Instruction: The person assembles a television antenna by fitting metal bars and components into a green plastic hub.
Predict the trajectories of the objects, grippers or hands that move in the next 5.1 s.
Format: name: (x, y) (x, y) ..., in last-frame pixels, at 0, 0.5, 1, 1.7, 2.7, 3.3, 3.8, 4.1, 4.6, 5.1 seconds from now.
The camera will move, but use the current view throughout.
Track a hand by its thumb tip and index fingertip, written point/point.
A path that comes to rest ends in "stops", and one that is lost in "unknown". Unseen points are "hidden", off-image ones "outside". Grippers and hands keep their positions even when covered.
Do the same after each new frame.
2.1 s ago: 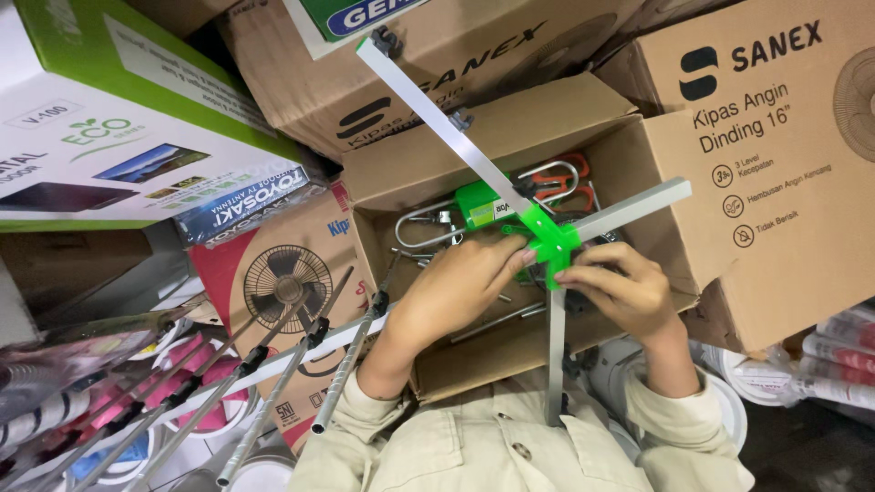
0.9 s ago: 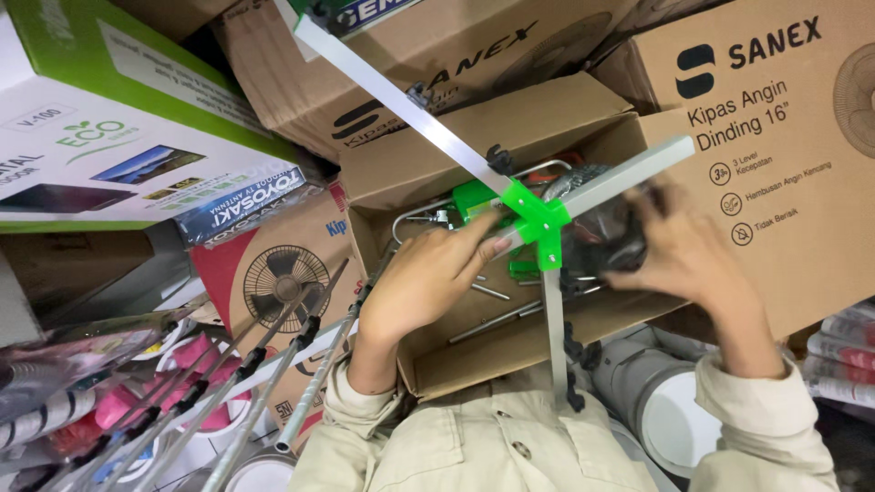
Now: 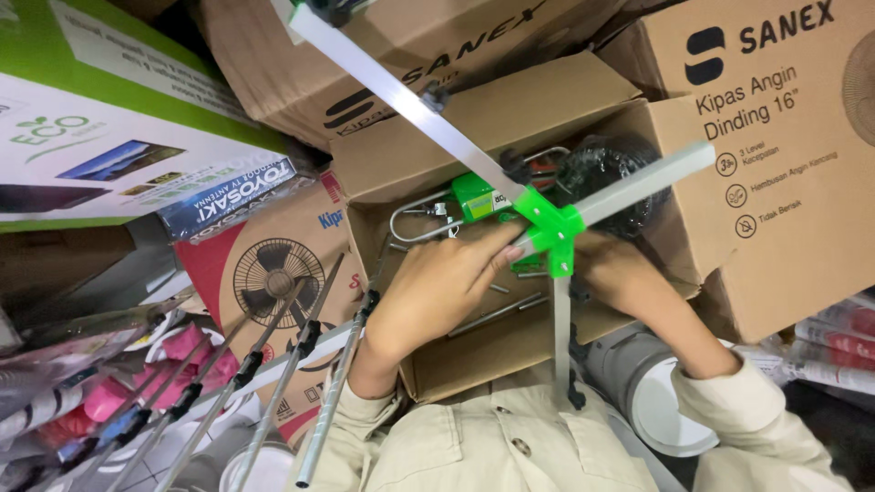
TV antenna frame with green hub: (555, 230) (551, 241) (547, 238) (552, 243) stops
right hand: (577, 266)/(568, 252) (526, 299)/(513, 290) (514, 290)/(507, 285) (654, 266)/(674, 258) (566, 261)/(574, 244) (561, 261)/(576, 242) (567, 285)/(586, 256) (577, 295)/(588, 261) (573, 282)/(581, 249) (567, 279)/(582, 248)

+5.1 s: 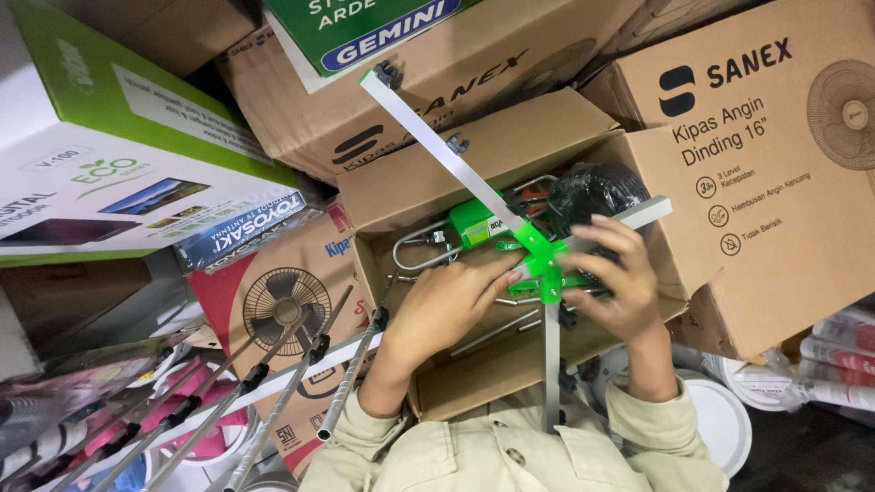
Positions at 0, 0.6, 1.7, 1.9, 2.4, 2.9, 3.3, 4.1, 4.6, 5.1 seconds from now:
TV antenna frame with green hub: (544, 257) (544, 256) (543, 256) (546, 254) (551, 246) (551, 237) (553, 241) (560, 238) (561, 237) (554, 235)
green dipole box with metal loop: (477, 221) (477, 221) (477, 221) (477, 221) (477, 221) (477, 221) (485, 223) (492, 242) (488, 231) (470, 220)
left hand: (511, 281)/(519, 257) (511, 281)/(519, 258) (511, 277)/(516, 258) (505, 283)/(499, 261) (429, 380)/(441, 362) (408, 324)/(367, 290) (413, 320)/(368, 283) (418, 321)/(360, 273) (420, 322)/(368, 277) (419, 320)/(369, 276)
right hand: (560, 288)/(572, 258) (559, 282)/(567, 254) (552, 265)/(557, 252) (553, 264)/(561, 247) (618, 246)/(642, 202) (558, 250)/(554, 227) (462, 249)/(429, 223) (490, 255)/(468, 211) (497, 283)/(471, 268) (507, 262)/(483, 251)

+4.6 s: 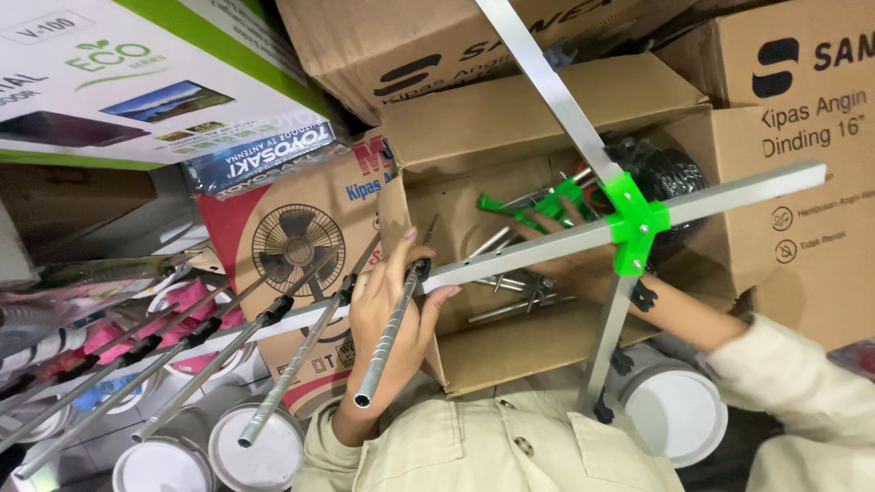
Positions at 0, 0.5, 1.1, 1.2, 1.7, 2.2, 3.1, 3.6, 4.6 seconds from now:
TV antenna frame with green hub: (634, 223) (626, 218) (633, 226) (630, 225) (632, 224) (611, 221) (601, 218) stops
coil of black cable in plastic wrap: (656, 189) (656, 189) (656, 189) (656, 189) (656, 189) (609, 184) (538, 207) stops
green dipole box with metal loop: (554, 202) (537, 187) (570, 180) stops
green plastic bracket: (568, 270) (568, 270) (566, 269) (563, 256) (569, 219) (569, 219) hidden hidden hidden
left hand: (455, 289)/(408, 232) (454, 287)/(409, 232) (458, 290)/(413, 232) (457, 289)/(412, 234) (457, 287)/(414, 232) (451, 281)/(408, 227) (444, 271)/(411, 230) (444, 269)/(406, 225) (438, 274)/(401, 231)
right hand: (530, 261)/(506, 241) (543, 241)/(519, 225) (590, 227)/(578, 222) (587, 234)/(572, 223) (660, 267)/(702, 240) (580, 256)/(593, 217) (572, 281)/(553, 255) (632, 233)/(605, 197) (599, 285)/(581, 252)

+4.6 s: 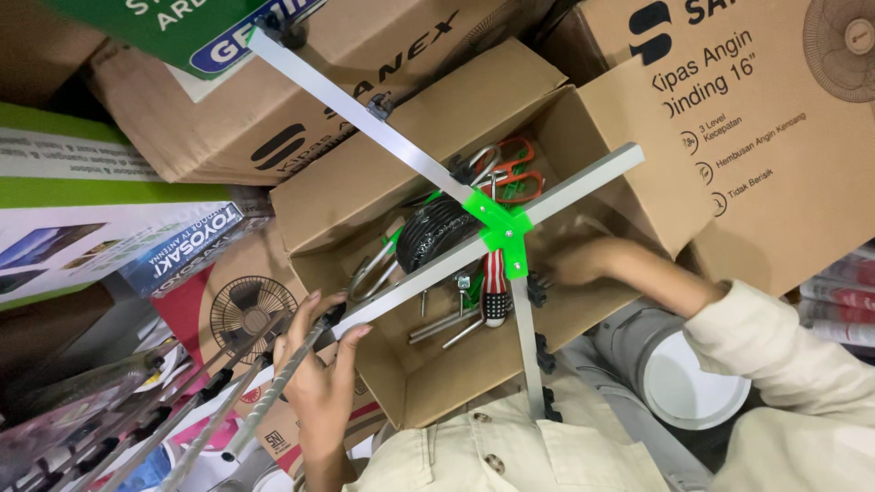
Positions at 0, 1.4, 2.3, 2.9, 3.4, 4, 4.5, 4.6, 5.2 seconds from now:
coil of black cable in plastic wrap: (439, 239) (439, 239) (439, 239) (439, 239) (438, 236) (484, 210) (604, 236) (599, 239) (610, 187)
right hand: (558, 273)/(535, 243) (531, 230)/(493, 210) (500, 250)/(479, 213) (541, 216)/(528, 203) (508, 264)/(476, 206) (529, 215)/(519, 183) (640, 232)/(640, 190) (634, 240)/(632, 198) (614, 228)/(649, 171)

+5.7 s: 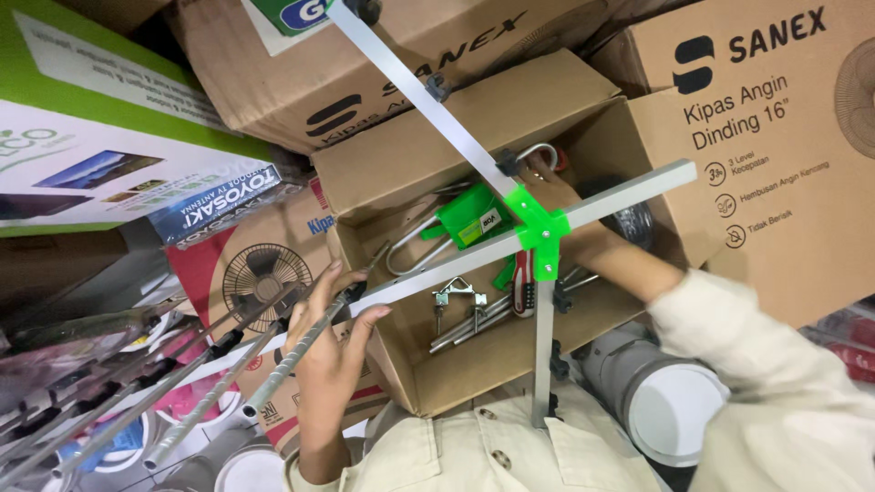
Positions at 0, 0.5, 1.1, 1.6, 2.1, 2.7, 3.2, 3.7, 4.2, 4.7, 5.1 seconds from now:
TV antenna frame with green hub: (543, 231) (549, 225) (544, 230) (547, 228) (547, 230) (546, 230) (545, 229) (545, 229) (554, 229) stops
green dipole box with metal loop: (473, 216) (493, 282) (499, 300) (499, 300) (480, 215) (466, 196) stops
screwdriver with stars-and-stripes handle: (524, 284) (524, 284) (524, 284) (524, 284) (524, 284) (524, 284) (524, 284) (524, 284) (536, 283) (546, 282) (552, 282)
orange-handled scissors: (558, 164) (558, 164) (520, 208) (514, 215) (522, 160) stops
metal U-bolt clamp: (459, 299) (459, 299) (459, 299) (459, 299) (459, 299) (439, 281) (428, 263) (447, 243) stops
green plastic bracket: hidden (452, 228) (452, 228) (452, 228) (452, 228) (429, 238) stops
bunch of short metal rods: (473, 324) (473, 324) (473, 324) (473, 324) (473, 324) (473, 324) (473, 324) (466, 335) (481, 279) (457, 247) (421, 280)
right hand: (521, 215)/(505, 175) (544, 278)/(533, 269) (503, 247)/(491, 224) (521, 293)/(491, 259) (508, 256)/(487, 234) (484, 256)/(470, 245) (463, 261)/(446, 243) (508, 323)/(492, 308) (533, 302)/(508, 285) (516, 276)/(501, 258) (547, 260)/(542, 239)

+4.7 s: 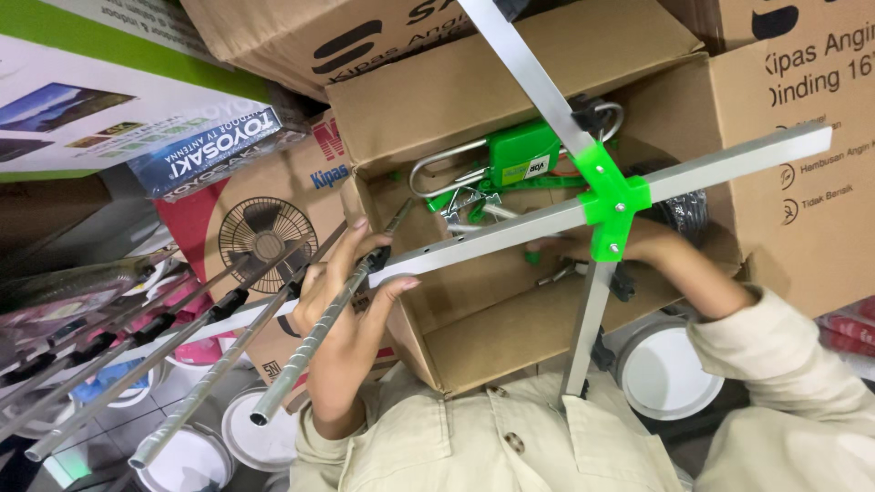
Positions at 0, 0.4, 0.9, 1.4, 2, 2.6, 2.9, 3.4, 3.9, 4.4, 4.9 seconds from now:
green dipole box with metal loop: (522, 154) (522, 154) (522, 154) (522, 154) (522, 154) (522, 154) (522, 154) (522, 154) (522, 154) (522, 154) (525, 176)
screwdriver with stars-and-stripes handle: (573, 257) (580, 259) (553, 194) (562, 193) (562, 193) (562, 193) (562, 193) (562, 193) (562, 193) (541, 236) (540, 239)
metal U-bolt clamp: (470, 208) (470, 208) (470, 208) (470, 208) (470, 208) (470, 208) (470, 208) (470, 208) (450, 203) (464, 217) (481, 236)
bunch of short metal rods: (495, 215) (453, 251) stops
right hand: (540, 249)/(523, 228) (571, 234)/(568, 211) (591, 259)/(585, 245) (592, 247)/(583, 235) (567, 254)/(578, 251) (557, 248)/(538, 243) (557, 247)/(548, 243) (513, 287)/(496, 273) (479, 244)/(472, 221) (507, 231)/(483, 212) (545, 183)/(531, 130)

